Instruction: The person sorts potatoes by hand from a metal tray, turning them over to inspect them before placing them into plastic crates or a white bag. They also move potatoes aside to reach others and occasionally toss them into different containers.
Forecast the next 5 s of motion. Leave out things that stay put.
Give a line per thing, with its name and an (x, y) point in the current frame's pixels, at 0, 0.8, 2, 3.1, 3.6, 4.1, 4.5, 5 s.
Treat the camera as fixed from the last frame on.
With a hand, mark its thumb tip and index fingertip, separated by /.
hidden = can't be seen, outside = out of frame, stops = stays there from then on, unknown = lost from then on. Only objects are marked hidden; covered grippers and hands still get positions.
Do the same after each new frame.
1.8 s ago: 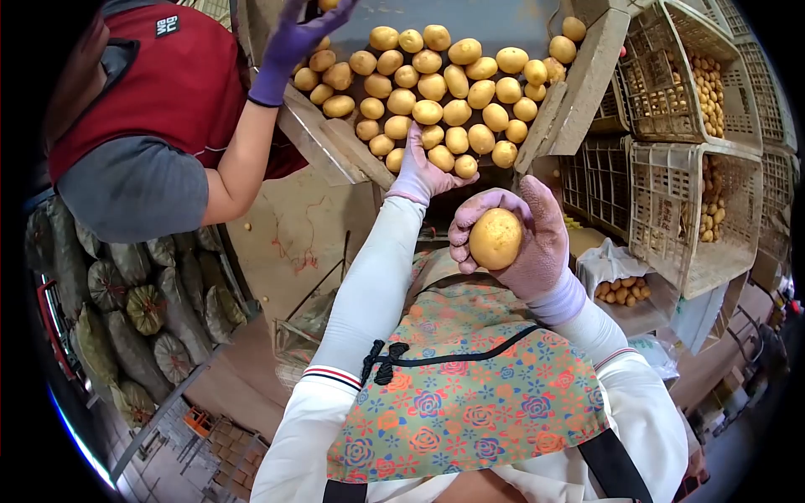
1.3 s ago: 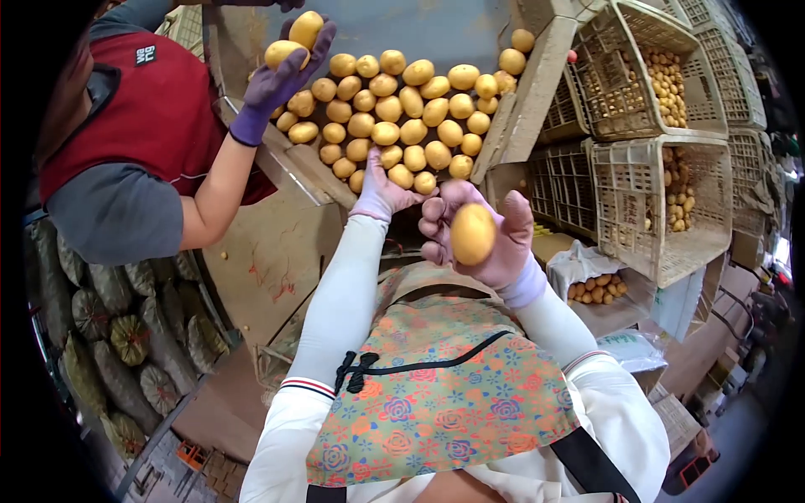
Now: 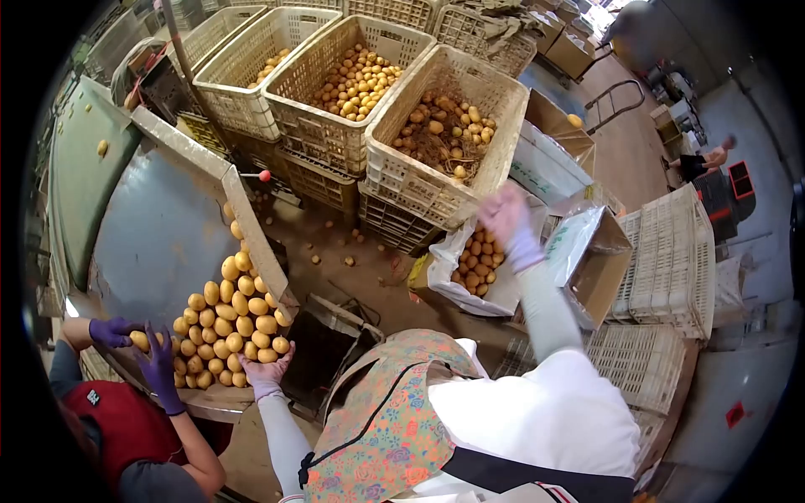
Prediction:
large yellow potato: hidden hidden (185, 350) (255, 360) hidden hidden hidden hidden
left hand: (238, 347)/(258, 331) (234, 380)/(247, 349) (243, 353)/(251, 341) stops
right hand: (504, 183)/(492, 189) (277, 367)/(253, 349) (196, 357)/(174, 333) (247, 345)/(239, 353) (327, 339)/(330, 340) (269, 353)/(248, 329) (241, 307)/(220, 284) (236, 286)/(227, 273)

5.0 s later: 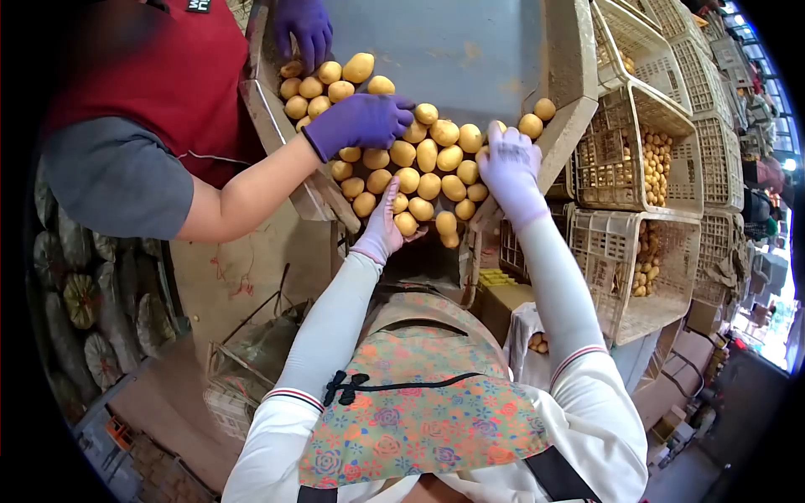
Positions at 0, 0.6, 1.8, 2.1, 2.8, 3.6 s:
right hand: (484, 152)/(492, 135) (453, 191)/(461, 155) (386, 162)/(354, 126) (442, 188)/(421, 128) (448, 258)/(448, 217) (416, 218)/(421, 178)

